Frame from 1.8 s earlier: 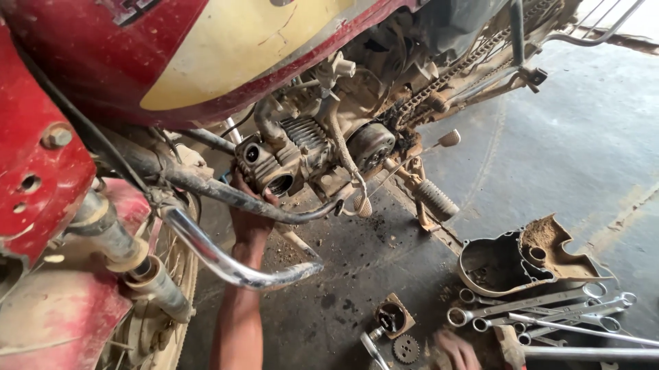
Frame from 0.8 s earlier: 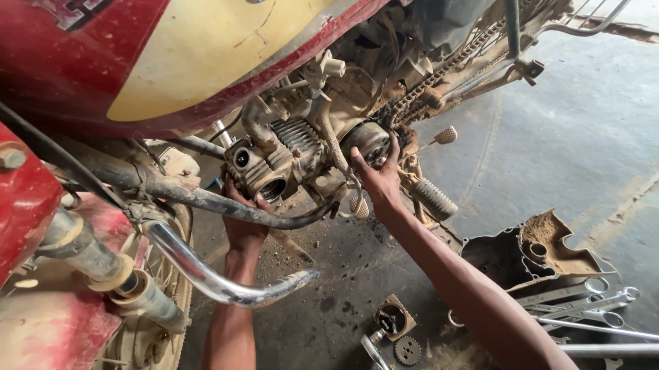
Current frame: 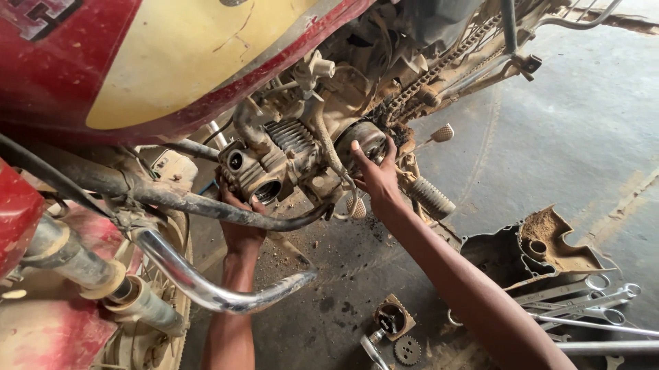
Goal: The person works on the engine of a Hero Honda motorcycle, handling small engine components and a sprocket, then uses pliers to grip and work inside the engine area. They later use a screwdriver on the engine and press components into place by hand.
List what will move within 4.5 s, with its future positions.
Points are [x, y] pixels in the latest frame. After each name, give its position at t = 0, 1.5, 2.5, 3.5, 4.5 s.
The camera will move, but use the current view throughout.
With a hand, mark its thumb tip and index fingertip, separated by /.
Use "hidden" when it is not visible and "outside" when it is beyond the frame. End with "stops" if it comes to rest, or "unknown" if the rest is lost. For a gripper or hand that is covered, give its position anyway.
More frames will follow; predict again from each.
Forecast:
left hand: [255, 198]/[223, 176] [256, 198]/[233, 177] [258, 198]/[234, 179] [257, 200]/[229, 181] [255, 202]/[230, 191]
right hand: [353, 147]/[390, 136] [360, 144]/[393, 139] [354, 148]/[394, 144] [344, 162]/[398, 135] [346, 161]/[389, 129]

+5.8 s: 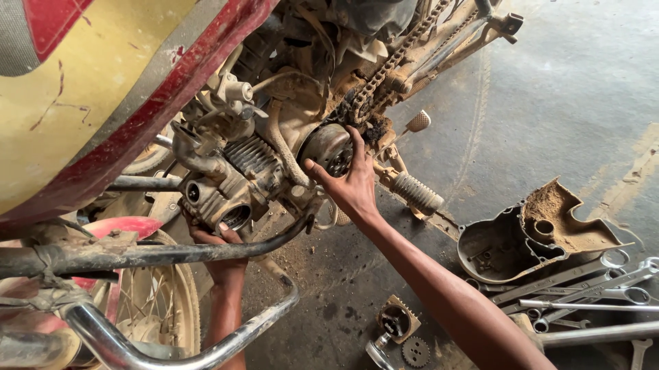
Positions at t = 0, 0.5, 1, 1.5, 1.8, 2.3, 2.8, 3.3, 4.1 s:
right hand: [306, 168]/[350, 123] [306, 169]/[351, 123] [309, 165]/[353, 126] [311, 164]/[355, 127] [311, 164]/[355, 129] [309, 170]/[363, 127] [310, 172]/[357, 125] [311, 173]/[358, 125] [344, 219]/[374, 180]

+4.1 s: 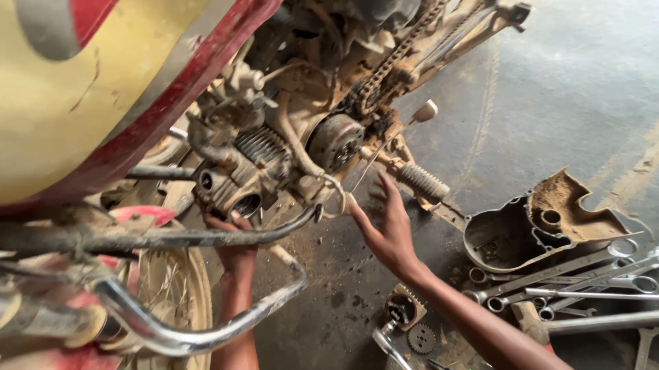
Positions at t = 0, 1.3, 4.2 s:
left hand: [237, 216]/[209, 217] [245, 209]/[220, 197] unknown

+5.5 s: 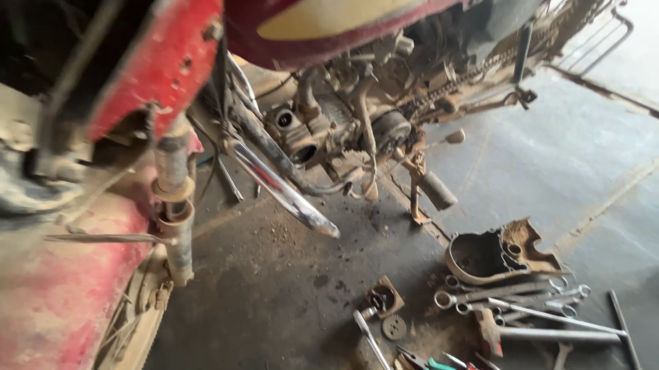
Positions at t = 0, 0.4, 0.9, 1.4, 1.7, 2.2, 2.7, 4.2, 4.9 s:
small toothed cam sprocket: [393, 327] [393, 327] [391, 335] [373, 355] [376, 354] [383, 331] [364, 307] [346, 176] [334, 168]

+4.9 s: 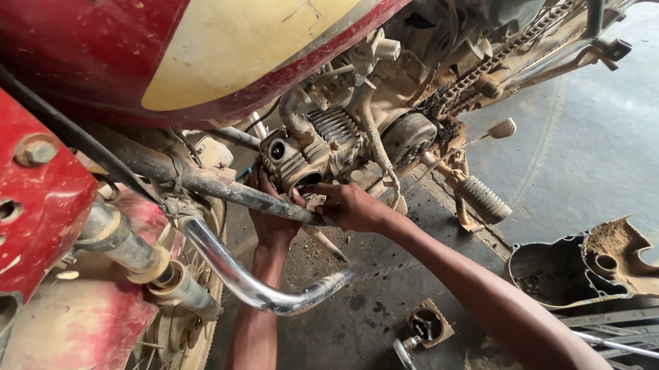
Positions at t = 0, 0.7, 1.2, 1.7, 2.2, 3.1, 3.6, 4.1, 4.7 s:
small toothed cam sprocket: [315, 202] hidden hidden hidden hidden hidden hidden [325, 199] [317, 189]
left hand: [294, 191]/[260, 169] [299, 193]/[263, 168] [296, 194]/[261, 169] [302, 190]/[262, 166] [298, 193]/[261, 163] [298, 185]/[267, 175] [301, 184]/[272, 163] stops
right hand: [320, 208]/[301, 187] [322, 212]/[307, 185] [318, 211]/[298, 187] [318, 207]/[305, 189] [320, 211]/[303, 186] [319, 210]/[304, 176] [319, 212]/[304, 180] [324, 203]/[323, 184] [332, 193]/[333, 184]

